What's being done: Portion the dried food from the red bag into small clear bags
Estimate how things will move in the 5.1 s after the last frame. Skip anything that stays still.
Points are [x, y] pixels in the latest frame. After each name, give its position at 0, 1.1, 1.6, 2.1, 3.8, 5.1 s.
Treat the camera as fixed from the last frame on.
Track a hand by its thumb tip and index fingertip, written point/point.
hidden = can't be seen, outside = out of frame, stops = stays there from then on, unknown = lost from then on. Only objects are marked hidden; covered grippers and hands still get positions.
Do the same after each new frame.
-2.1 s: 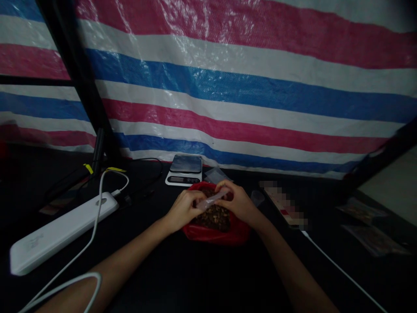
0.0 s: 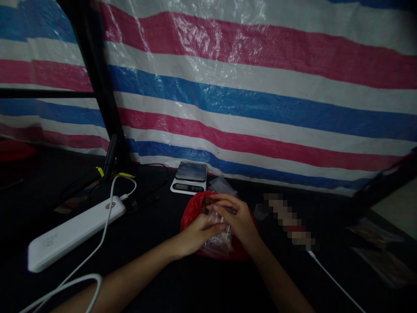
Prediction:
small clear zip bag: [218, 233] [221, 233] [204, 197] [211, 198] [223, 188] [223, 188]
small clear zip bag: [388, 267] [388, 267] hidden hidden [389, 266] [214, 191]
left hand: [229, 227]/[238, 231] [227, 228]/[226, 245] unknown
right hand: [213, 209]/[210, 201] [222, 207]/[222, 210] [219, 214]/[212, 205] [220, 201]/[219, 200] [390, 269]/[394, 255] [223, 204]/[220, 195]

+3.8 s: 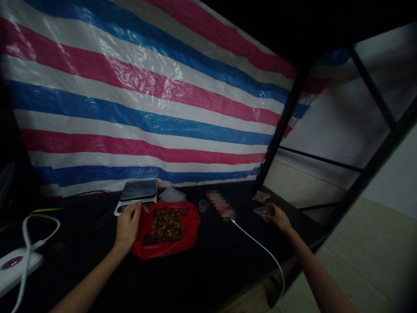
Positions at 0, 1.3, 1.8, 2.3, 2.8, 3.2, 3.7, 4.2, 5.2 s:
small clear zip bag: [264, 211] [161, 198] [147, 208] [155, 208] [160, 210] [164, 202] [163, 206] stops
left hand: [142, 204]/[146, 213] [160, 209]/[161, 217] [156, 216]/[156, 217] [163, 218]/[165, 218] [155, 212]/[154, 216] [163, 207]/[164, 210] [155, 208]/[155, 211] [168, 215]/[168, 227] [161, 207]/[162, 198]
right hand: [264, 212]/[265, 205] [170, 207]/[166, 200] [161, 215]/[158, 210] [166, 212]/[161, 215] [168, 207]/[167, 209] [165, 203]/[161, 207] [170, 204]/[167, 204] [174, 204]/[168, 199] [172, 218]/[171, 195]

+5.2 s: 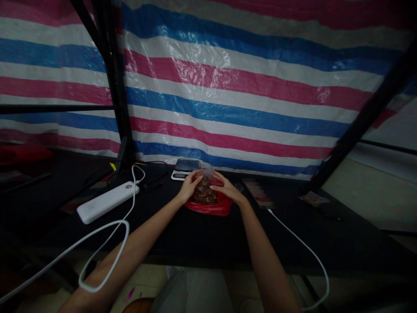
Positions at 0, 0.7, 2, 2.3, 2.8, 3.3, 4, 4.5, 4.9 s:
left hand: [203, 177]/[204, 171] [204, 178]/[204, 174] [201, 179]/[201, 179] [202, 182]/[201, 183] [201, 179]/[201, 180] [202, 180]/[201, 184] [204, 181]/[203, 183] [205, 183]/[204, 187] [207, 184]/[206, 186]
right hand: [211, 187]/[211, 170] [217, 174]/[214, 173] [213, 182]/[212, 182] [214, 181]/[213, 181] [214, 181]/[213, 181] [214, 181]/[214, 183] [212, 181]/[211, 182] [211, 184]/[211, 185] [209, 185]/[208, 185]

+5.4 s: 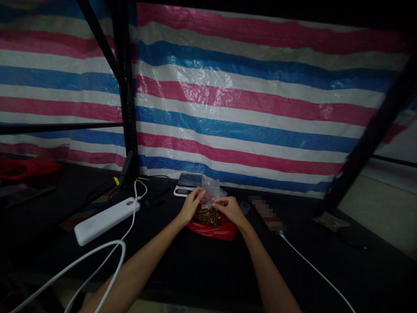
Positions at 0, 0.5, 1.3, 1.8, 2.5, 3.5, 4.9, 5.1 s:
small clear zip bag: [209, 193] [206, 195] [201, 198] [207, 193] [213, 188] [213, 188] hidden hidden
small clear zip bag: [331, 222] [331, 222] [331, 222] hidden hidden [280, 178] [211, 184] [210, 186]
left hand: [204, 192]/[207, 194] [198, 187]/[199, 189] [197, 186]/[197, 188] [176, 180]/[178, 183] [181, 180]/[182, 183] [195, 180]/[195, 181] [209, 189]/[204, 194] [211, 190]/[207, 194]

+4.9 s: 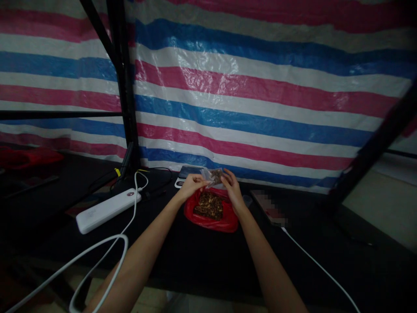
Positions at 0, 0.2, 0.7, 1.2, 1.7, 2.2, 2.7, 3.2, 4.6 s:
small clear zip bag: [213, 177] [213, 179] [210, 178] [214, 179] [214, 181] [211, 180] [215, 184] stops
left hand: [211, 182]/[205, 187] [212, 183]/[209, 187] [215, 187]/[215, 192] [209, 182]/[207, 189] [217, 188]/[214, 197] [205, 174]/[208, 179] [211, 179]/[213, 181] [209, 175]/[211, 178] [211, 184]/[210, 184]
right hand: [222, 177]/[223, 170] [216, 180]/[214, 177] [216, 183]/[212, 184] [217, 181]/[215, 182] [218, 184]/[216, 181] [215, 188]/[214, 179] [219, 184]/[217, 177] [224, 178]/[221, 177] [220, 185]/[218, 183]

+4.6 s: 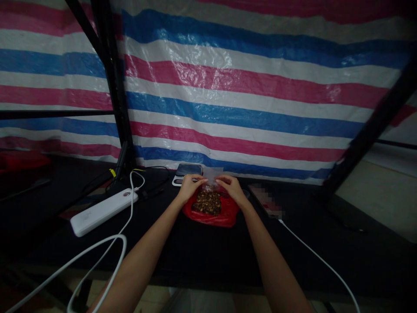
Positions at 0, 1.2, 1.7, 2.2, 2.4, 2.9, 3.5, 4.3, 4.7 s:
small clear zip bag: [212, 178] [213, 177] [216, 176] [212, 184] [211, 182] [211, 185] [210, 190] [217, 187] [215, 192]
right hand: [217, 181]/[215, 179] [218, 183]/[217, 184] [218, 184]/[218, 183] [215, 187]/[214, 187] [217, 185]/[214, 186] [216, 187]/[210, 189] [215, 183]/[210, 184] stops

